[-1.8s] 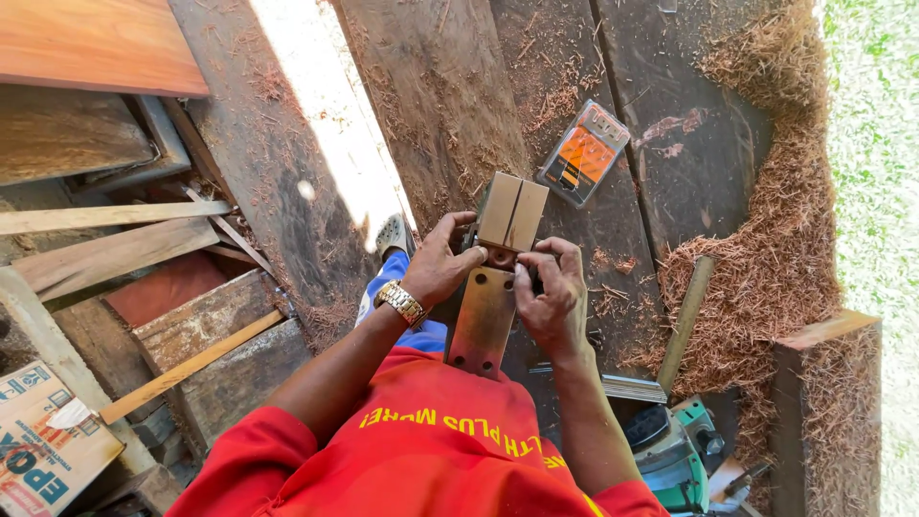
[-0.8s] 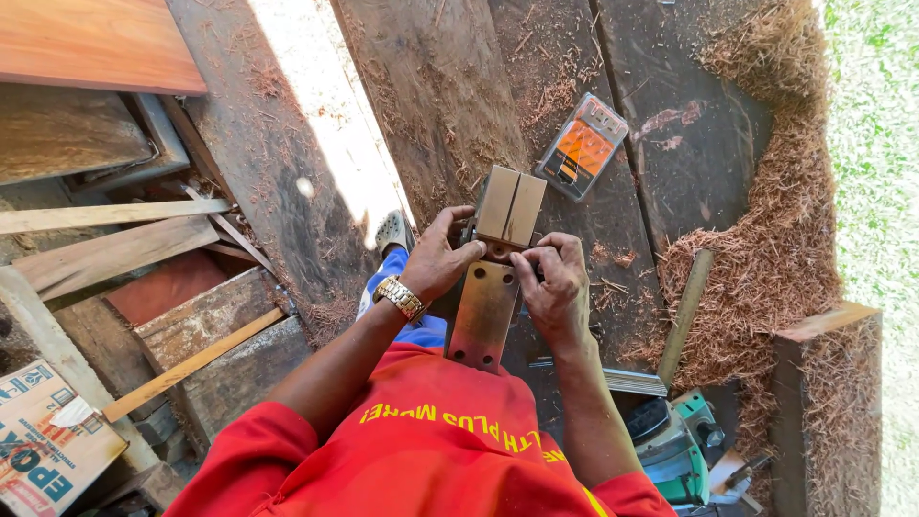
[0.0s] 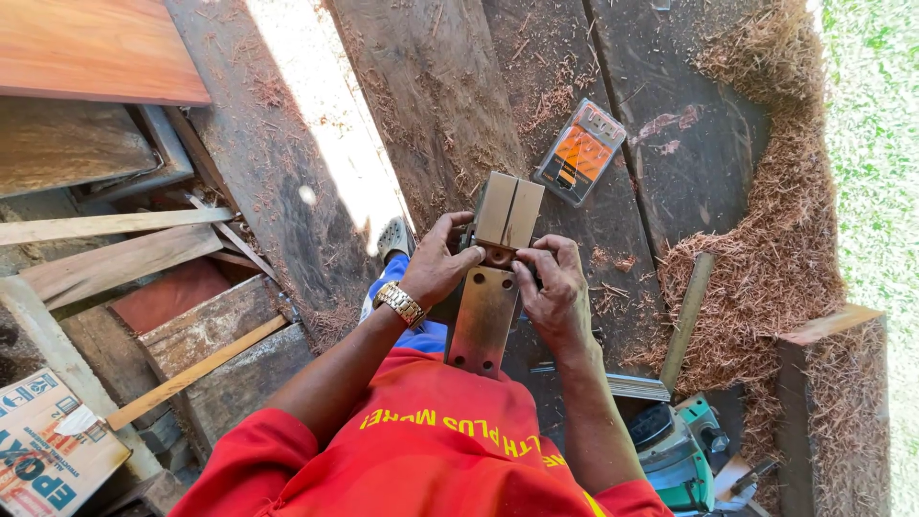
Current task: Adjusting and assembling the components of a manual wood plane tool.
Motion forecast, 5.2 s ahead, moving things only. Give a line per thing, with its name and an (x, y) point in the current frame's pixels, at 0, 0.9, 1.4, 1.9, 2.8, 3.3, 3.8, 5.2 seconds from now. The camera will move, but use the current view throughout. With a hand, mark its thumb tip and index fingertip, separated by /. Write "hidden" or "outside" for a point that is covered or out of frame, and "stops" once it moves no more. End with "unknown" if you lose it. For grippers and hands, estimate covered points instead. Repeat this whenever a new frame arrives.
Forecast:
small metal bolt: hidden hidden (598, 324) (512, 261) (466, 252) stops
left hand: (479, 252)/(469, 217) (477, 247)/(469, 210) (481, 244)/(474, 208) (462, 260)/(474, 216) (463, 258)/(467, 219) (463, 258)/(466, 219) (461, 259)/(461, 218) (455, 259)/(457, 218)
right hand: (517, 266)/(522, 254) (545, 262)/(549, 252) (602, 321)/(609, 322) (527, 267)/(532, 247) (480, 263)/(474, 250) (472, 264)/(473, 253) (464, 254)/(482, 258) (466, 262)/(471, 255)

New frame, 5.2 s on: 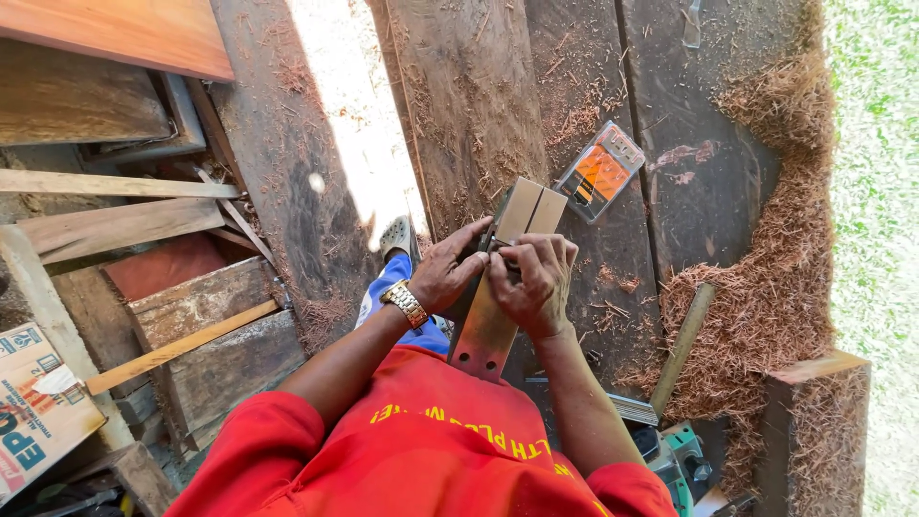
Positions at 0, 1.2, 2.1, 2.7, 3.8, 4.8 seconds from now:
left hand: (481, 257)/(486, 217) (481, 259)/(484, 218) (481, 260)/(484, 220) (481, 259)/(483, 220) (481, 268)/(453, 243) (469, 262)/(466, 255)

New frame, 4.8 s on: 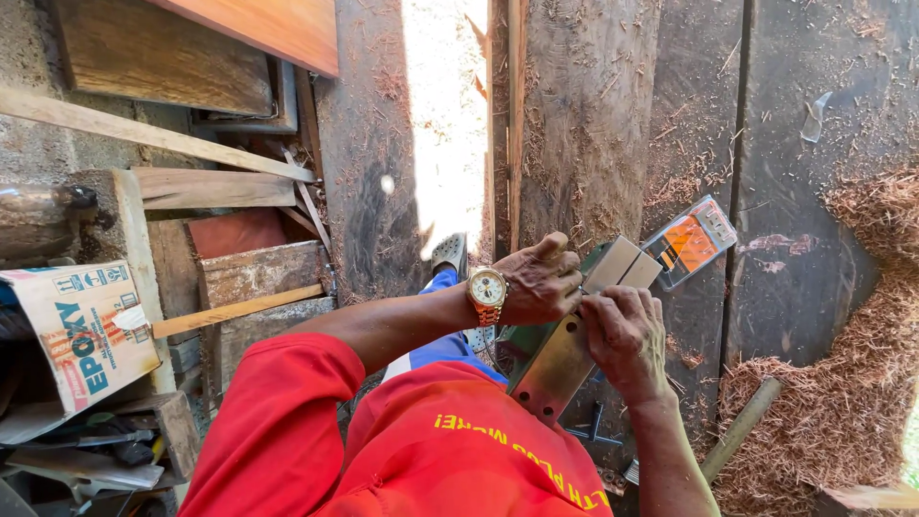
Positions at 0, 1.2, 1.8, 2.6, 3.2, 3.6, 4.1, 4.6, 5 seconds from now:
green electric planer with metal sole: (577, 323) (576, 322) (580, 320) (600, 307) (604, 314) (596, 314) (596, 316) (586, 313) (584, 313)
small metal bolt: hidden hidden hidden (643, 403) (675, 347) (617, 298) (611, 300) (597, 291) hidden
left hand: (557, 297)/(557, 290) (559, 305)/(563, 296) (559, 307)/(560, 297) (590, 301)/(588, 250) (588, 294)/(588, 256) (582, 295)/(584, 257) (583, 295)/(579, 259) (578, 290)/(575, 255) (574, 288)/(571, 255)
right hand: (582, 313)/(584, 302) (584, 309)/(591, 298) (587, 304)/(593, 296) (655, 408)/(655, 414) (686, 358)/(693, 353) (625, 308)/(630, 297) (618, 308)/(622, 297) (600, 294)/(616, 299) (605, 300)/(620, 293)

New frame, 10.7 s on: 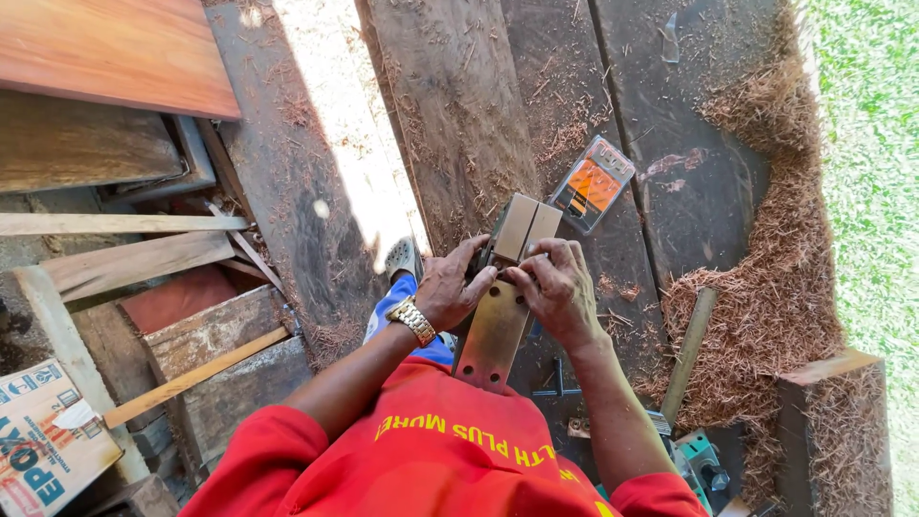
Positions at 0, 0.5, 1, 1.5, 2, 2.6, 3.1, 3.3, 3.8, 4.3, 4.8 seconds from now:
right hand: (512, 273)/(523, 268) (514, 274)/(522, 269) (515, 274)/(522, 267) (516, 276)/(519, 267) (516, 282)/(518, 272) (549, 280)/(580, 257) (543, 274)/(549, 251) stops

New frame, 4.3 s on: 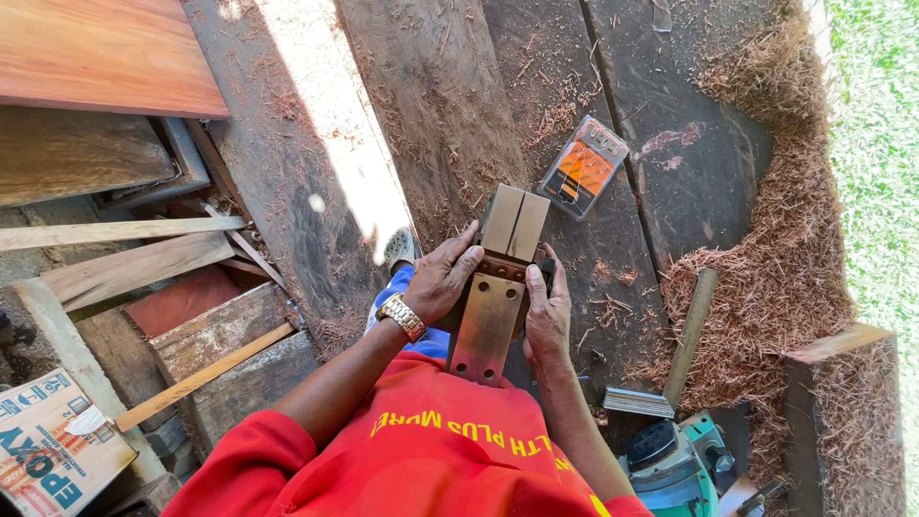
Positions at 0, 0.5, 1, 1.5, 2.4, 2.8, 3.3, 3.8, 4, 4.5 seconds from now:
green electric planer with metal sole: (497, 281) (496, 281) (495, 281) (492, 282) (493, 283) (493, 281) (519, 284) (507, 274) (513, 275) (518, 281)
left hand: (478, 252)/(474, 221) (477, 252)/(473, 221) (477, 259)/(473, 222) (471, 261)/(474, 224) (475, 264)/(475, 224) (476, 262)/(474, 223) (503, 269)/(498, 217) (520, 272)/(526, 223) (519, 268)/(519, 224) (524, 273)/(524, 228)
right hand: (535, 269)/(543, 245) (535, 268)/(542, 245) (524, 282)/(527, 269) (482, 270)/(487, 262) (521, 277)/(525, 269) (521, 274)/(525, 270) (509, 316)/(526, 298) (497, 308)/(510, 287) (604, 334)/(608, 327) (628, 365)/(651, 367)

